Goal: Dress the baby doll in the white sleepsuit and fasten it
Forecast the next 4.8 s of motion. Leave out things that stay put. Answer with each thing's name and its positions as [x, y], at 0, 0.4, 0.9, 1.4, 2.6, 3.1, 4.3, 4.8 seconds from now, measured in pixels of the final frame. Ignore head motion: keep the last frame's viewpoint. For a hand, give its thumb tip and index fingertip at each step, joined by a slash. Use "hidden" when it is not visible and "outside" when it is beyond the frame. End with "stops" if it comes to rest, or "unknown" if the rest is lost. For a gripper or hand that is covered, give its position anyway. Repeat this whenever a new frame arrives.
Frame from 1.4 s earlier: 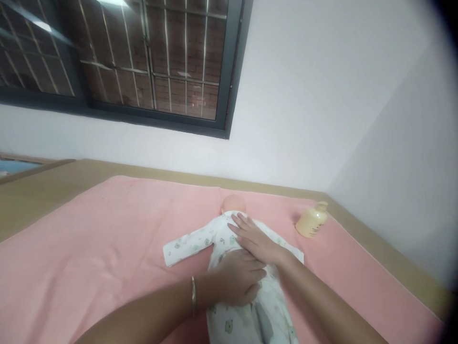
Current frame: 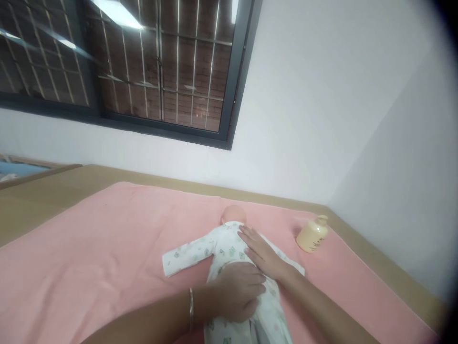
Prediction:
left hand: [257, 299]/[260, 297] [255, 301]/[258, 296] [257, 299]/[261, 299] [242, 237]/[246, 240] [242, 230]/[230, 232] [233, 223]/[226, 232] [243, 235]/[232, 237] [242, 232]/[231, 233]
right hand: [246, 251]/[238, 233] [229, 256]/[216, 255] [247, 252]/[237, 236] [254, 237]/[246, 239] [247, 222]/[248, 235] [248, 231]/[248, 241] [248, 224]/[249, 232] [251, 222]/[252, 232]

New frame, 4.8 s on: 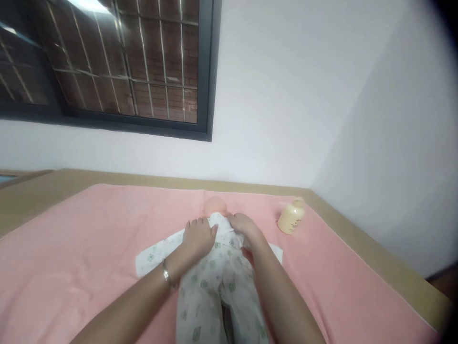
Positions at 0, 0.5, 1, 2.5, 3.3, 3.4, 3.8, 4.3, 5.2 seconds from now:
right hand: [227, 214]/[231, 223] [223, 216]/[225, 223] [222, 218]/[224, 224] [221, 215]/[225, 223] [223, 215]/[226, 223] [223, 218]/[227, 225] [223, 217]/[226, 227] [217, 227]/[221, 230] [226, 215]/[227, 224]

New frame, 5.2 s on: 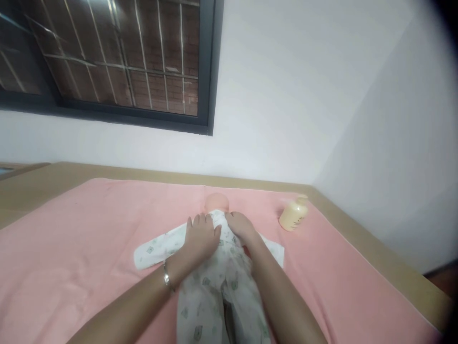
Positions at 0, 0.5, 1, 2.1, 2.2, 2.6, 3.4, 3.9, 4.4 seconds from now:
left hand: [218, 224]/[211, 219] [212, 220]/[208, 223] [210, 219]/[209, 224] [218, 217]/[209, 222] [218, 216]/[209, 222] stops
right hand: [227, 212]/[228, 221] [227, 221]/[226, 226] [225, 225]/[227, 224] [223, 214]/[226, 222] [223, 213]/[226, 221] [222, 213]/[227, 221] [223, 213]/[226, 220] [223, 213]/[226, 220] [220, 217]/[227, 220]

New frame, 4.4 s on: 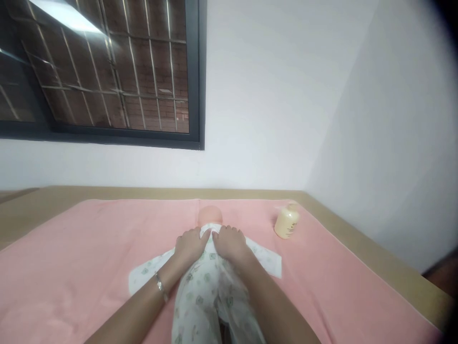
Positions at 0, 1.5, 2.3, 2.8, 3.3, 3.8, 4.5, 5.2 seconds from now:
baby doll in white patterned sleepsuit: [212, 275] [211, 262] [210, 248] [210, 247] [211, 247] [209, 251] [210, 251] [210, 257]
left hand: [209, 230]/[203, 238] [207, 235]/[203, 234] [206, 234]/[203, 233] [203, 236]/[201, 234] [204, 239]/[201, 235] [205, 228]/[202, 237] stops

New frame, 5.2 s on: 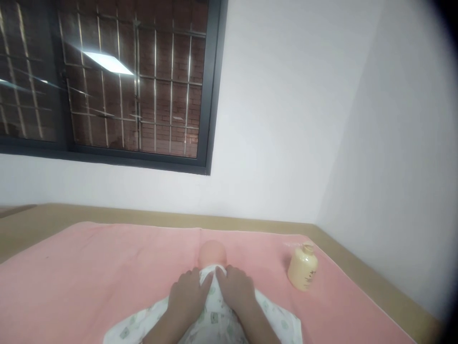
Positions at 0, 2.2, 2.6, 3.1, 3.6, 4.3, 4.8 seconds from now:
baby doll in white patterned sleepsuit: [213, 314] [209, 335] [211, 334] [210, 337] [212, 340] [214, 342] [219, 339]
left hand: [209, 272]/[201, 283] outside unknown
right hand: [220, 267]/[225, 278] [200, 310]/[194, 275] [201, 306]/[193, 282] [199, 305]/[189, 286] [200, 306]/[188, 289] [198, 308]/[190, 289] [236, 264]/[225, 251]

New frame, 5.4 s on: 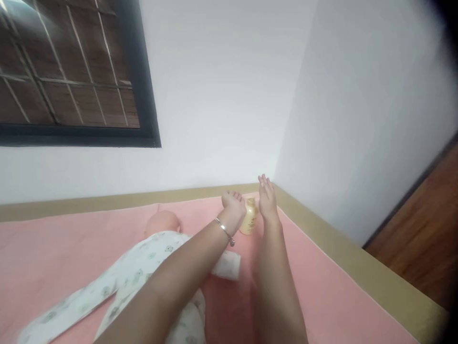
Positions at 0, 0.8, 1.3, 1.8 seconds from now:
left hand: [231, 190]/[235, 188] [230, 193]/[237, 190] [231, 199]/[232, 195] [147, 236]/[160, 225]
right hand: [261, 183]/[256, 176] [247, 185]/[238, 195] [243, 191]/[237, 195] [237, 201]/[237, 197]

